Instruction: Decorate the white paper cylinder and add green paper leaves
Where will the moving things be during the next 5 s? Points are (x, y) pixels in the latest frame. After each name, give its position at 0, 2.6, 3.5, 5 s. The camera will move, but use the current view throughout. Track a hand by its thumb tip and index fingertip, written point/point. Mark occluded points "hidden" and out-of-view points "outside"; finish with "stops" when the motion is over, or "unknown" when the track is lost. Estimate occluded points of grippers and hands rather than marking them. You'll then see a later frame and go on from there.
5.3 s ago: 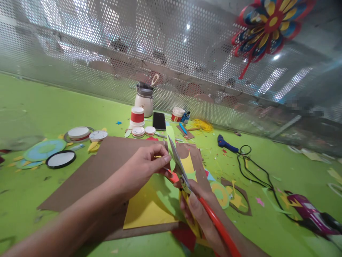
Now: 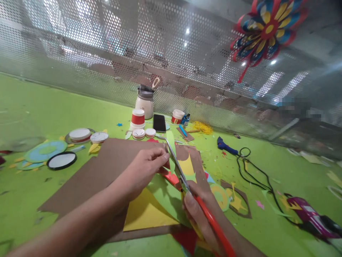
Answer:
right hand: (181, 200)/(176, 192) (188, 199)/(178, 200) (184, 194)/(176, 192) (183, 193)/(177, 199)

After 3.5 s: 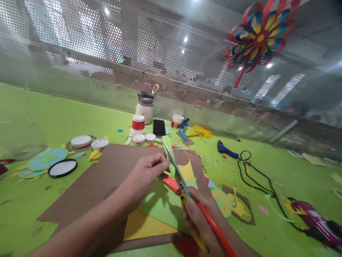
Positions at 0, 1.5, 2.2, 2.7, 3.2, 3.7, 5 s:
left hand: (176, 164)/(167, 170) (172, 163)/(173, 172) (174, 164)/(170, 172) (171, 158)/(165, 165) (169, 160)/(165, 165) (172, 158)/(166, 164) (172, 160)/(165, 165)
right hand: (185, 200)/(177, 198) (183, 199)/(178, 206) (185, 197)/(175, 199) (180, 201)/(178, 202) (179, 200)/(175, 197) (180, 200)/(177, 200) (180, 202)/(178, 202)

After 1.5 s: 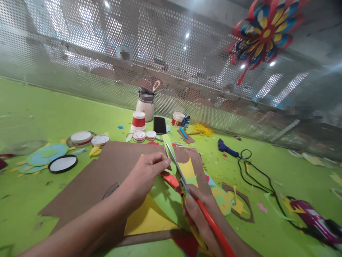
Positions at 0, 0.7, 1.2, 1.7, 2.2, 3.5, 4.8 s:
left hand: (173, 160)/(174, 170) (175, 162)/(171, 170) (172, 156)/(166, 162) (170, 157)/(166, 162) (173, 156)/(167, 161) (174, 158)/(166, 162) (180, 165)/(178, 157)
right hand: (185, 196)/(178, 203) (186, 194)/(175, 196) (181, 198)/(178, 199) (180, 198)/(176, 194) (181, 197)/(177, 197) (180, 199)/(178, 199) (193, 189)/(178, 196)

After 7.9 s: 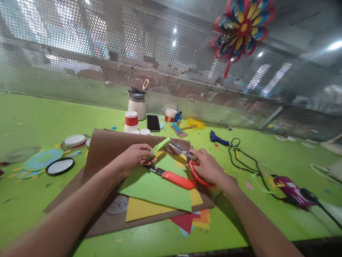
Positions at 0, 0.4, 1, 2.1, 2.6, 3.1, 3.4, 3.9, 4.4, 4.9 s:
scissors with red and yellow handles: (191, 158) (185, 165) stops
light green paper strip: (161, 145) (157, 150) (161, 158) (181, 159) (187, 161) (186, 163) (186, 164) (185, 163) (189, 161) (176, 163)
small green paper leaf: hidden hidden hidden (140, 154) (135, 156) (130, 158) (135, 156) hidden hidden hidden
left hand: (157, 155)/(153, 155) (155, 156)/(151, 157) (159, 163)/(157, 163) (143, 155)/(142, 151) (135, 158)/(134, 160) (129, 158)/(131, 156) (134, 161)/(137, 157) (136, 159)/(135, 160) (150, 143)/(147, 147) (169, 167)/(165, 171)
right hand: (189, 163)/(189, 152) (187, 168)/(183, 158) (169, 163)/(162, 159) (194, 164)/(190, 157) (191, 164)/(187, 159) (190, 165)/(186, 160) (188, 166)/(186, 162) (188, 165)/(185, 161) (190, 161)/(185, 157) (179, 166)/(176, 158)

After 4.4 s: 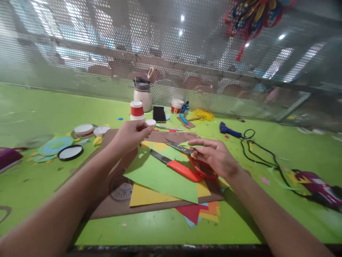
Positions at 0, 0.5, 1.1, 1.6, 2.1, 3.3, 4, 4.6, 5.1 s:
scissors with red and yellow handles: (191, 156) (191, 156) (191, 156) (191, 156) (191, 156) (212, 139) (179, 165) (181, 158) (179, 153)
light green paper strip: (194, 148) (181, 150) (179, 158) (177, 157) (179, 159) (140, 114) (144, 115) (164, 127) (165, 128)
left hand: (153, 130)/(151, 135) (173, 155)/(169, 158) (179, 159)/(174, 165) (181, 153)/(175, 160) (180, 159)/(175, 162) (144, 118)/(147, 122) (145, 117)/(142, 120) (166, 132)/(162, 135) (165, 132)/(162, 136)
right hand: (195, 148)/(190, 145) (184, 154)/(180, 145) (182, 153)/(183, 158) (188, 139)/(185, 150) (186, 143)/(184, 152) (203, 144)/(201, 136) (174, 179)/(173, 171) (178, 163)/(170, 166) (178, 165)/(170, 162)

